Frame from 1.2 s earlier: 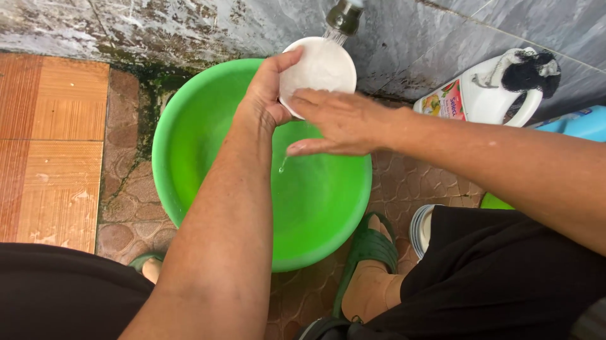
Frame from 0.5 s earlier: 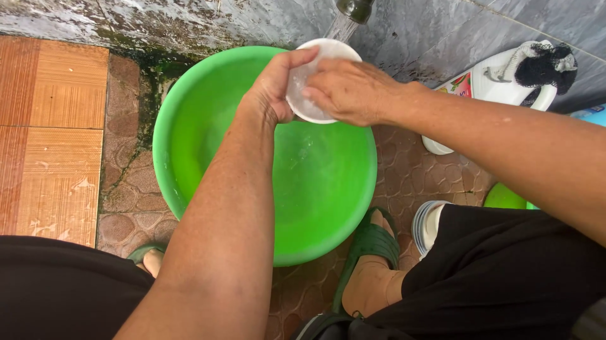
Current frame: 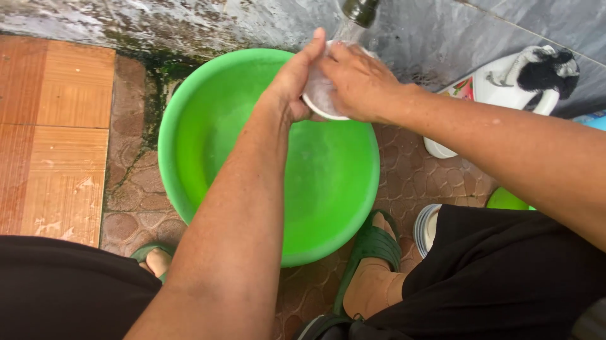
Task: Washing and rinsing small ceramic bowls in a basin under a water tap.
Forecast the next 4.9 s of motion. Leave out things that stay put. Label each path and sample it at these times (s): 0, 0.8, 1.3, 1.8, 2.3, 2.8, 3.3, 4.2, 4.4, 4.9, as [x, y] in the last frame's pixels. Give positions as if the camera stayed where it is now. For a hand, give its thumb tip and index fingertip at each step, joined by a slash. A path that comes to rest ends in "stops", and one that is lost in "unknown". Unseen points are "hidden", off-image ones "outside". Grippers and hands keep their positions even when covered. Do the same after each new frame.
small white ceramic bowl: [338, 81] [330, 76] [336, 74] [331, 72] [322, 71] [326, 76] [352, 55] [331, 55] [336, 53] [335, 48]
left hand: [323, 27]/[348, 56] [303, 26]/[339, 53] [312, 18]/[340, 49] [305, 14]/[339, 44] [294, 19]/[331, 44] [300, 24]/[329, 52] [354, 41]/[334, 28] [305, 8]/[329, 31] [316, 14]/[338, 32] [312, 10]/[335, 22]
right hand: [317, 95]/[307, 74] [319, 102]/[321, 92] [328, 100]/[326, 88] [319, 87]/[310, 67] [295, 106]/[314, 107] [346, 118]/[344, 105] [366, 37]/[351, 38] [318, 104]/[321, 89] [309, 117]/[306, 57] [320, 105]/[317, 57]

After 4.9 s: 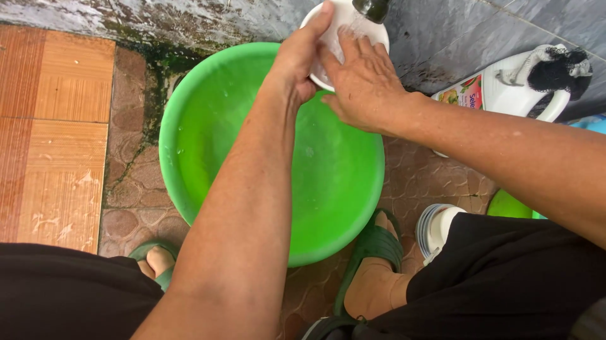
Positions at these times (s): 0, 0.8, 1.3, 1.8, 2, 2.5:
small white ceramic bowl: [345, 45] [335, 85] [324, 39] [324, 37] [346, 41] [299, 41]
left hand: [322, 6]/[345, 18] [333, 32]/[340, 61] [307, 7]/[312, 6] [308, 24]/[295, 20] [317, 50]/[311, 26] [277, 33]/[264, 19]
right hand: [327, 105]/[326, 54] [320, 83]/[338, 77] [326, 61]/[319, 62] [334, 61]/[347, 40] [338, 64]/[331, 62] [301, 66]/[300, 73]

